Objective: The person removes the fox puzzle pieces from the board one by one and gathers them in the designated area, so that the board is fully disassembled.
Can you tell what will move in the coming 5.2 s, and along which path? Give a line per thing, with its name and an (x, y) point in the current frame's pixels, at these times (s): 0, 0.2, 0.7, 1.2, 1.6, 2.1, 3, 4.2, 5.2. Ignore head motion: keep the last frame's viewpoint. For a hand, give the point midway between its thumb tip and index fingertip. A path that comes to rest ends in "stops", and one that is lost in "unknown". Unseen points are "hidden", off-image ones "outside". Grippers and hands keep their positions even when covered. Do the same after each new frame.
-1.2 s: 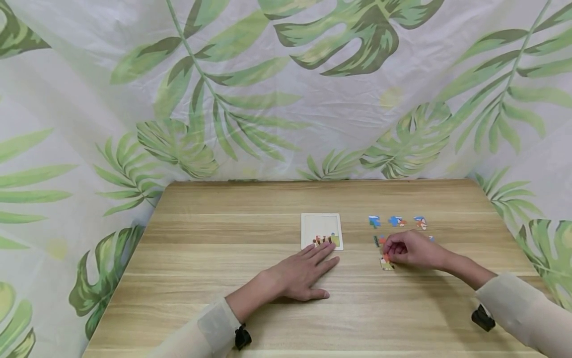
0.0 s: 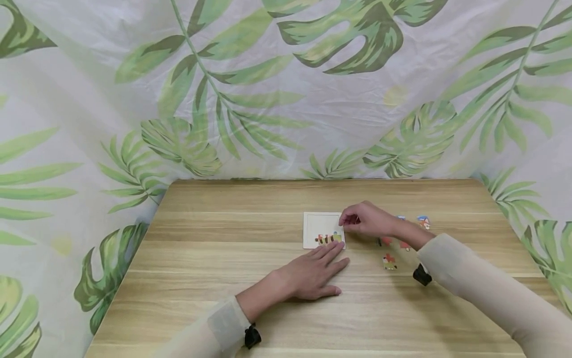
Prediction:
yellow puzzle piece with dark fox legs: (324, 239) (324, 239) (324, 239) (324, 240) (325, 241) (324, 240) (326, 237) (361, 239) (403, 256)
right hand: (331, 227) (326, 225) (313, 232) (311, 235) (311, 236) (311, 236) (312, 230) (347, 232) (388, 247)

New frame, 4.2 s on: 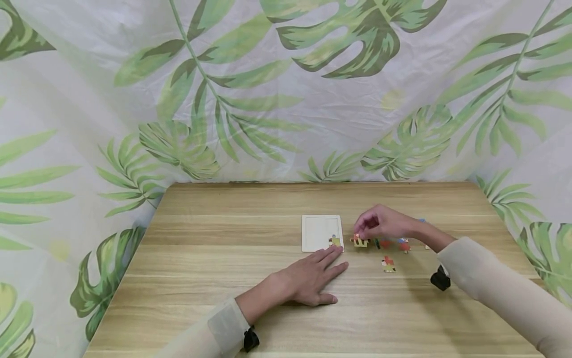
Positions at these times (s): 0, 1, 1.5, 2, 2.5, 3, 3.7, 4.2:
yellow puzzle piece with dark fox legs: (359, 242) (401, 258) (413, 264) (413, 265) (414, 265) (414, 265) (414, 265) hidden
right hand: (345, 235) (387, 250) (398, 257) (398, 260) (397, 257) (380, 246) (341, 231) (328, 231)

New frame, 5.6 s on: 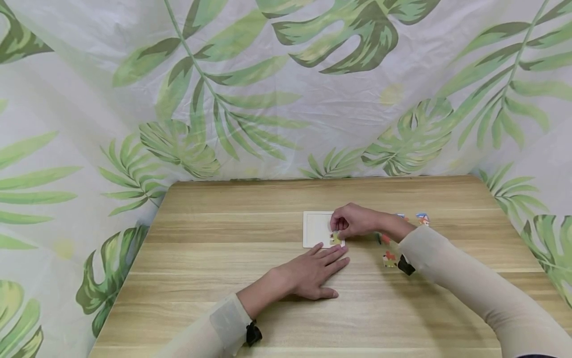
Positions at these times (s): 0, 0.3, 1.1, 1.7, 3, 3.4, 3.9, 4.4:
yellow-green corner puzzle piece: (335, 239) (336, 237) (336, 238) (340, 234) (415, 249) (433, 256) (440, 259) hidden
right hand: (326, 232) (325, 233) (325, 233) (329, 228) (400, 243) (419, 249) (426, 251) unknown

